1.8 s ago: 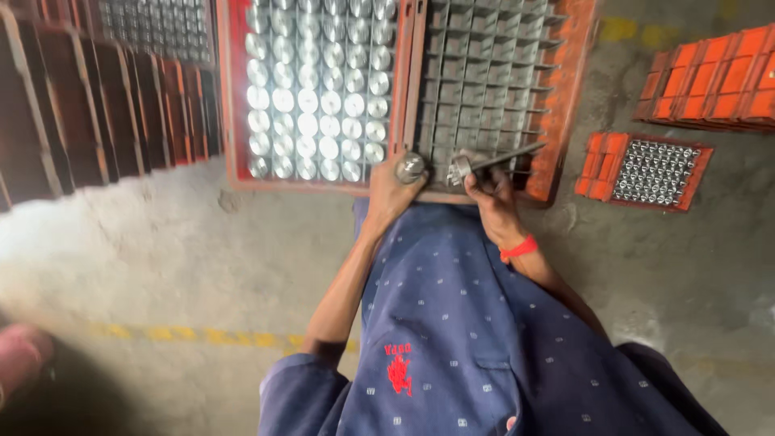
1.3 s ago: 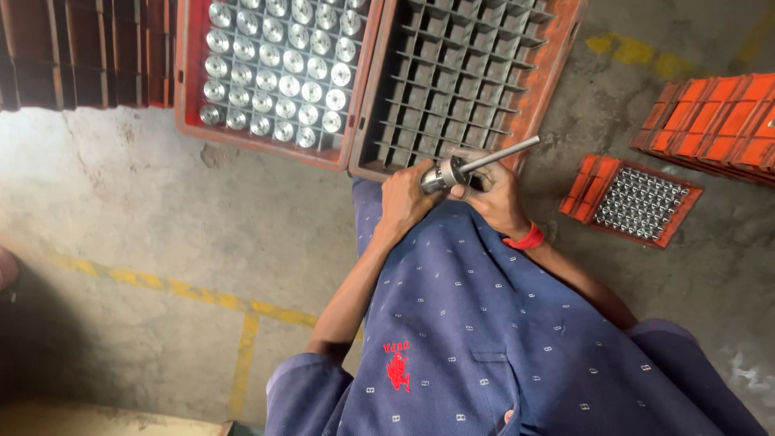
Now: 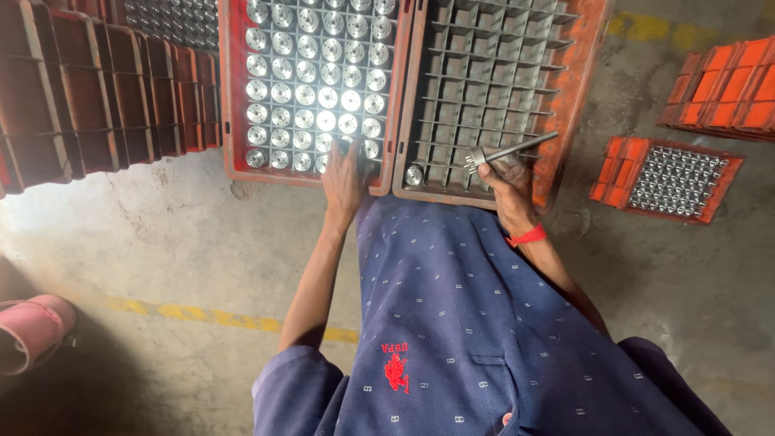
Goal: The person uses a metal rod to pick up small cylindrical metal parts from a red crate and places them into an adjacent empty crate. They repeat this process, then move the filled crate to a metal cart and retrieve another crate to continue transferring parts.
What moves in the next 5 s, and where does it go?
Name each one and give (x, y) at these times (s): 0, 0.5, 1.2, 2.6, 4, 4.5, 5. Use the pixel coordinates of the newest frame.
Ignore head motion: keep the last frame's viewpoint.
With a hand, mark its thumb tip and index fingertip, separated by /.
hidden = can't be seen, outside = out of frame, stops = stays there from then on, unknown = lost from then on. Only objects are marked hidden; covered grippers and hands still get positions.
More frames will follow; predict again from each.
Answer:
metal rod tool with pronged head: (503, 151) (502, 158) (516, 162) (619, 146) (641, 71) (525, 144) (505, 164)
small shiny metal cylinder: (371, 149) (364, 155) (473, 190) (438, 176) stops
small shiny metal cylinder: (372, 127) (372, 127) (372, 127) (372, 127) (372, 127) (372, 127) (338, 137)
left hand: (369, 164)/(357, 137) (393, 159)/(377, 144) (489, 202)/(476, 184) (333, 145)/(312, 125) (213, 120)/(208, 125) (365, 135)/(352, 109) (367, 137)/(351, 113)
right hand: (480, 166)/(483, 150) (480, 178)/(482, 160) (492, 195)/(489, 168) (612, 107)/(606, 124) (660, 35)/(627, 56) (503, 147)/(491, 131) (473, 174)/(480, 148)

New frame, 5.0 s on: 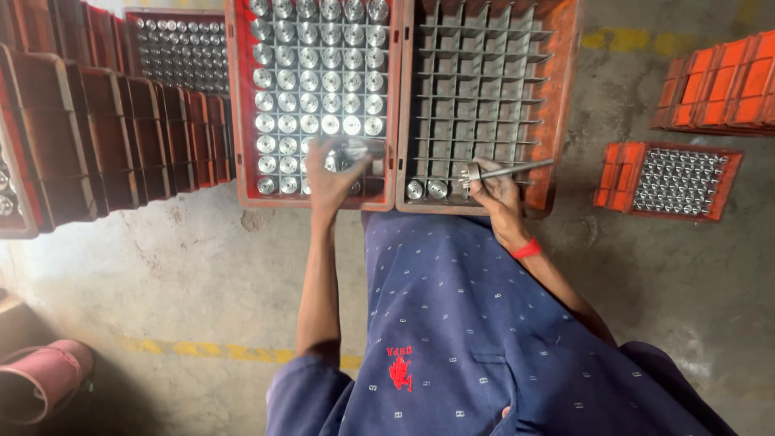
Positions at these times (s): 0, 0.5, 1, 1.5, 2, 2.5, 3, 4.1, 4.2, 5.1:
metal rod tool with pronged head: (500, 172) (503, 162) (509, 172) (529, 158) (502, 165) (497, 163) (508, 171) (510, 164) (507, 164) (512, 174)
small shiny metal cylinder: (340, 159) (440, 187) (474, 203) (466, 193) (460, 191) stops
small shiny metal cylinder: (374, 125) (374, 125) (374, 125) (374, 125) (374, 125) (395, 152) (471, 199) (480, 192) stops
small shiny metal cylinder: (374, 103) (374, 103) (374, 103) (374, 103) (374, 103) (374, 103) (374, 103) (374, 103) (374, 103) (469, 198)
left hand: (368, 158)/(352, 137) (453, 190)/(441, 183) (485, 216)/(476, 193) (453, 206)/(462, 188) (384, 133)/(369, 111) (429, 152)/(415, 164) (483, 211)/(476, 190) (383, 109)/(366, 83) (385, 110)/(367, 86) (482, 209)/(477, 186)
right hand: (471, 184)/(475, 160) (475, 189)/(476, 153) (488, 212)/(480, 180) (506, 176)/(509, 156) (478, 181)/(481, 162) (473, 185)/(474, 163) (488, 206)/(484, 175) (485, 179)/(488, 161) (483, 182)/(486, 162) (490, 203)/(487, 173)

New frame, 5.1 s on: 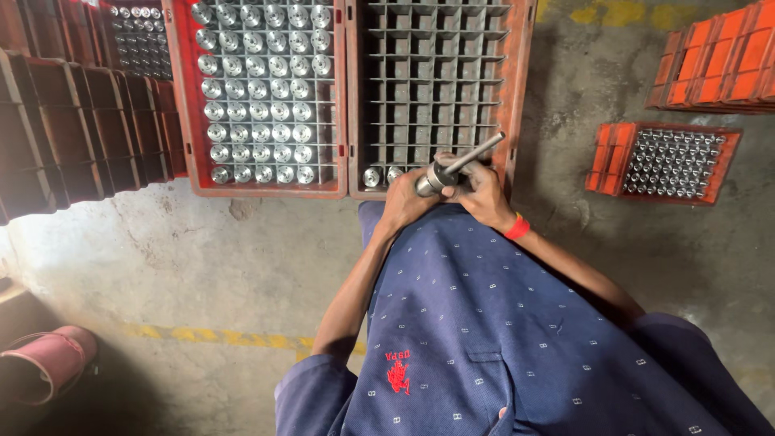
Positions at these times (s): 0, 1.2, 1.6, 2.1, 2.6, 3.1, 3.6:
metal rod tool with pronged head: (466, 159) (485, 156) (473, 161) (472, 157) (536, 139) (532, 149) (542, 144)
small shiny metal cylinder: (429, 184) hidden hidden hidden (461, 178) (461, 178) hidden
small shiny metal cylinder: (321, 65) (321, 65) (297, 99) (433, 179) (478, 183) (487, 184) (483, 178)
left hand: (441, 195)/(437, 172) (345, 70)/(322, 42) (324, 103)/(316, 93) (443, 189)/(432, 173) (466, 197)/(480, 170) (449, 191)/(444, 164) (479, 175)/(481, 157)
right hand: (443, 189)/(442, 158) (458, 170)/(465, 151) (448, 180)/(452, 159) (448, 186)/(451, 154) (512, 158)/(512, 141) (511, 167)/(511, 149) (515, 155)/(520, 156)

